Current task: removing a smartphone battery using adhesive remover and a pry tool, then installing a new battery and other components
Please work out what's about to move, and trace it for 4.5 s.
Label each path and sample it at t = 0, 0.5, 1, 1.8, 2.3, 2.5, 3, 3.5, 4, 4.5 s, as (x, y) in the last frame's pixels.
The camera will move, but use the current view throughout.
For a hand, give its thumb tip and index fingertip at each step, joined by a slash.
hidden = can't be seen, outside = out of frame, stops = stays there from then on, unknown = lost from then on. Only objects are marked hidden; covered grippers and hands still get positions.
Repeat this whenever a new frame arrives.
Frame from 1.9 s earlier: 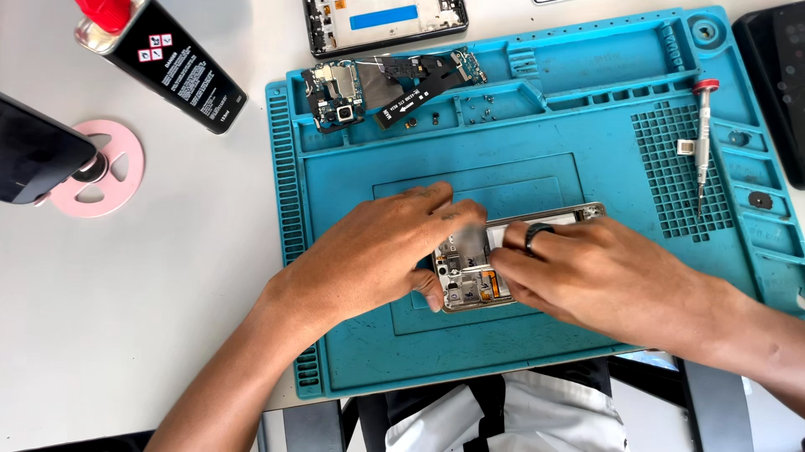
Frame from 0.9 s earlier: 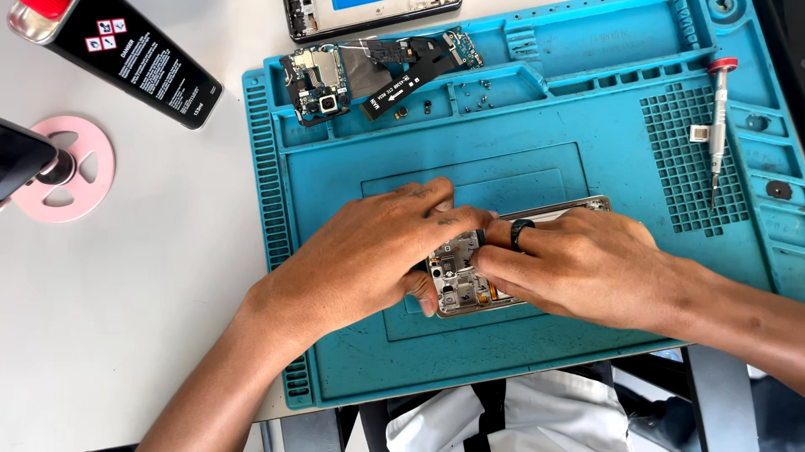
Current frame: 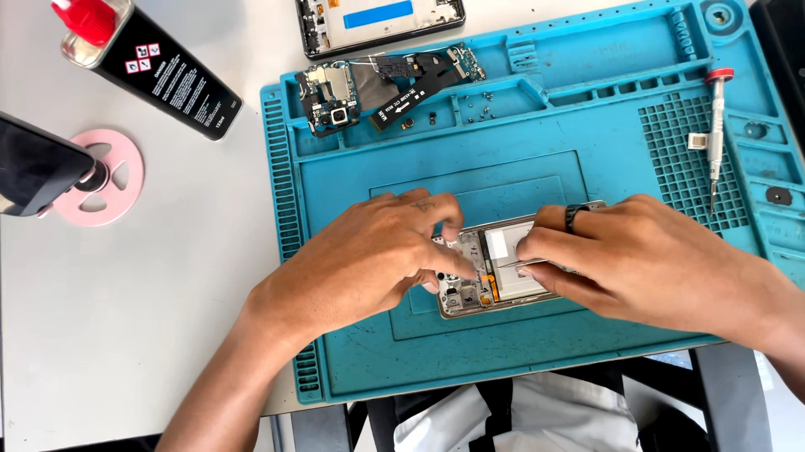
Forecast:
black can with red nozzle: (163, 75) (163, 75) (163, 75) (163, 75) (163, 75) (163, 75) (163, 75) (163, 75) (259, 68) (791, 256)
metal tweezers: (543, 259) (554, 251) (561, 251) (644, 177) (684, 204) (688, 206) (707, 208) stops
small black speaker module: (449, 268) (447, 266) (444, 264) (373, 205) (334, 172) stops
left hand: (415, 274)/(465, 275) (448, 293)/(442, 285) (443, 291)/(465, 262) (413, 218)/(413, 165) (494, 329)/(520, 222) (447, 307)/(447, 197) (475, 331)/(478, 219) (264, 87)/(222, 100) (275, 82)/(197, 14) (538, 356)/(529, 197)
right hand: (536, 269)/(535, 257) (535, 261)/(531, 246) (540, 261)/(535, 248) (631, 195)/(602, 164) (671, 220)/(650, 192) (655, 215)/(642, 175) (606, 244)/(591, 211) (532, 208)/(508, 187) (481, 224)/(461, 142) (714, 302)/(708, 251)

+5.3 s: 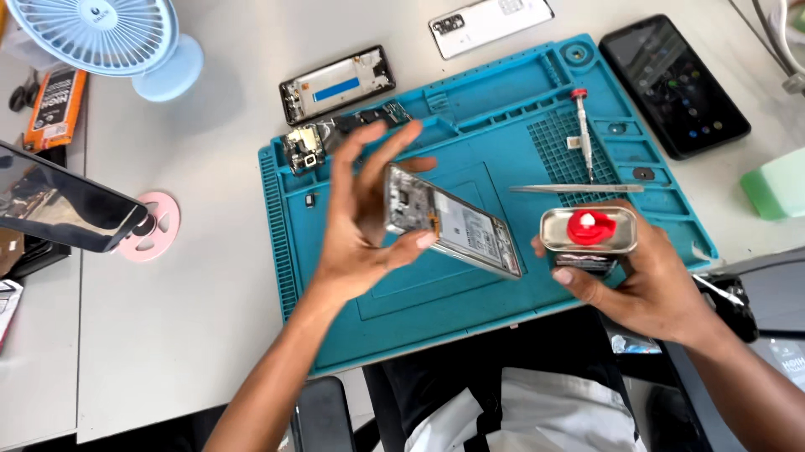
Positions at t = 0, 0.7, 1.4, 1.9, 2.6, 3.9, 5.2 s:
open phone chassis with battery: (455, 226) (447, 281) (440, 232) (443, 235) (443, 237) (440, 236) (445, 264)
black can with red nozzle: (586, 241) (539, 256) (560, 234) (553, 214) (549, 218) (538, 182) (447, 28)
left hand: (430, 239)/(383, 133) (418, 176)/(497, 201) (359, 191)/(411, 153) (369, 189)/(416, 154) (371, 190)/(413, 156) (369, 193)/(416, 158) (418, 293)/(438, 212)
right hand: (558, 274)/(545, 242) (553, 267)/(528, 225) (549, 276)/(532, 189) (559, 249)/(518, 181) (556, 250)/(512, 180) (543, 219)/(518, 145) (439, 50)/outside

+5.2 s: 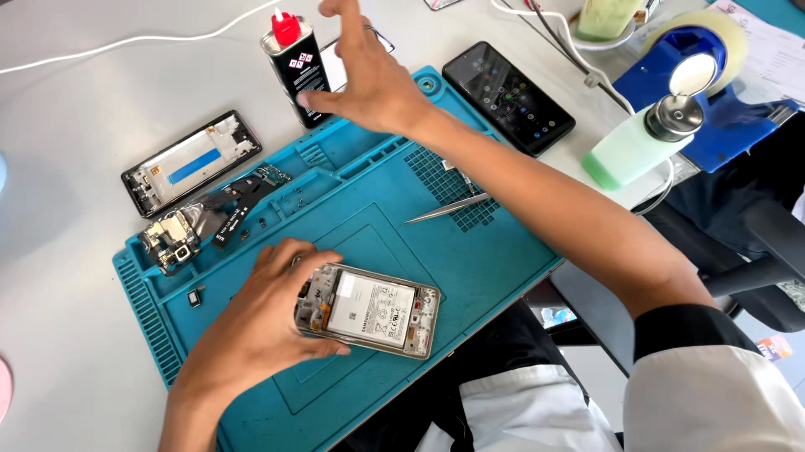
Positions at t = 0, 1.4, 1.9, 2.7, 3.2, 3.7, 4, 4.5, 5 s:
open phone chassis with battery: (367, 309) (391, 304) (394, 308) (375, 300) stops
thin flat metal pry tool: hidden hidden hidden hidden hidden hidden (331, 306) (364, 267) (358, 281)
left hand: (347, 352)/(344, 259) (408, 355)/(359, 268) (411, 359)/(362, 271) outside outside outside (330, 317)/(304, 312) (370, 373)/(338, 281) (372, 369)/(341, 281)

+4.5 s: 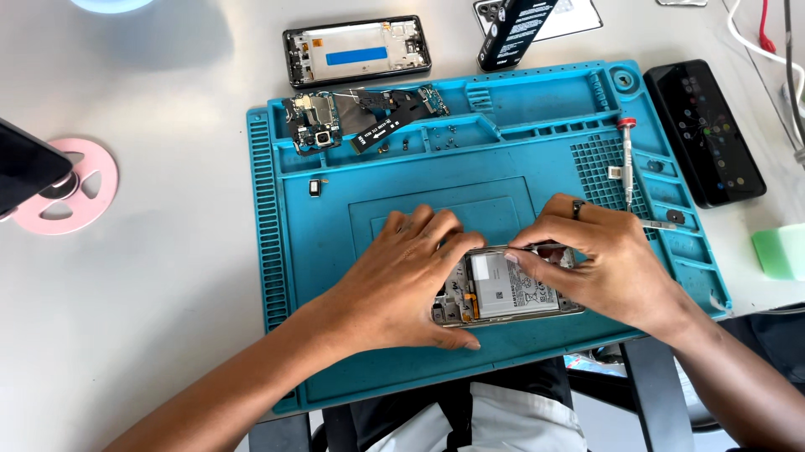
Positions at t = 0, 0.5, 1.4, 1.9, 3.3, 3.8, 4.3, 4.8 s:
open phone chassis with battery: (509, 285) (507, 286) (509, 285) (498, 233) (429, 311) stops
thin flat metal pry tool: (528, 247) (514, 258) (524, 220) (583, 238) (534, 302) (534, 285) (522, 274) (521, 270)
left hand: (478, 355)/(479, 247) (478, 351)/(479, 248) (478, 350)/(482, 240) (485, 286)/(484, 159) (469, 312)/(430, 273) stops
right hand: (513, 257)/(512, 248) (495, 277)/(500, 264) (497, 250)/(511, 244) (545, 241)/(560, 236) (486, 321)/(493, 310) (487, 313)/(490, 305) (480, 309)/(483, 300) (479, 307)/(486, 298)

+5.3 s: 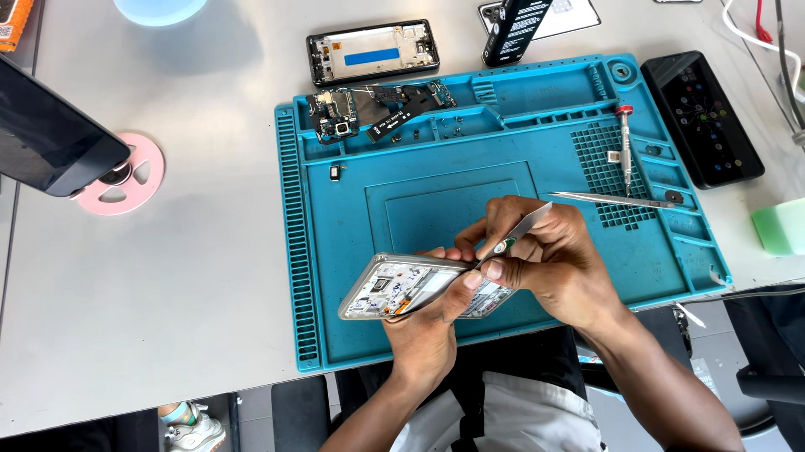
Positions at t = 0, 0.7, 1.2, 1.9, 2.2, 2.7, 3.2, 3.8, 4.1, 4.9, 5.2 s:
open phone chassis with battery: (434, 288) (422, 270) (407, 278) (405, 297) (405, 297) (405, 297) (405, 297) (405, 297) (405, 297) (405, 297) (417, 298)
black can with red nozzle: (518, 20) (518, 20) (518, 20) (522, 13) (532, 28) (501, 236) (484, 246) (496, 240) (566, 173) (571, 52) (571, 52)
thin flat metal pry tool: (513, 234) (493, 251) (438, 252) (404, 243) (406, 227) (403, 231) (403, 231) (403, 233) (406, 231) (407, 233) (415, 247)
left hand: (474, 280)/(437, 254) (437, 283)/(394, 229) (428, 278)/(411, 220) (407, 258)/(386, 261) (407, 246)/(372, 269) (408, 247)/(355, 281) (405, 245)/(348, 278) (407, 247)/(349, 280) (407, 246)/(360, 279) (403, 252)/(386, 264) (410, 265)/(395, 262)
right hand: (478, 271)/(488, 264) (462, 257)/(465, 246) (431, 258)/(432, 250) (520, 20)/outside (531, 45)/outside (512, 251)/(480, 218) (504, 258)/(466, 227) (508, 260)/(479, 222) (565, 201)/(554, 140) (613, 74)/(657, 10) (425, 276)/(415, 227)

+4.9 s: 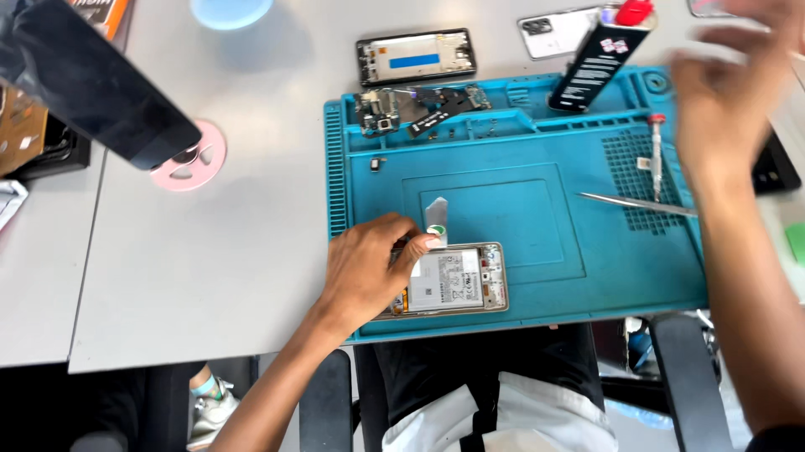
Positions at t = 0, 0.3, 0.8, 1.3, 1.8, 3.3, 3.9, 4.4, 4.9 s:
open phone chassis with battery: (435, 280) (442, 283) (444, 297) (444, 265) (422, 279) (408, 292) (409, 282) (412, 308) (415, 305)
thin flat metal pry tool: (436, 222) (445, 232) (477, 259) (521, 242) (498, 271) (509, 291) (472, 274) hidden hidden
left hand: (432, 238)/(415, 251) (439, 249)/(425, 248) (435, 366)/(435, 238) (446, 314)/(385, 191) (469, 284)/(396, 219) (456, 296)/(419, 246) (453, 280)/(412, 233) (470, 297)/(451, 271) (491, 297)/(461, 298)
right hand: (642, 83)/(686, 25) (453, 258)/(446, 212) (464, 269)/(469, 267) (493, 251)/(518, 256) (483, 271)/(516, 288) (475, 294)/(477, 282) (473, 285)/(473, 274) (492, 270)/(496, 285) (498, 260)/(493, 296)

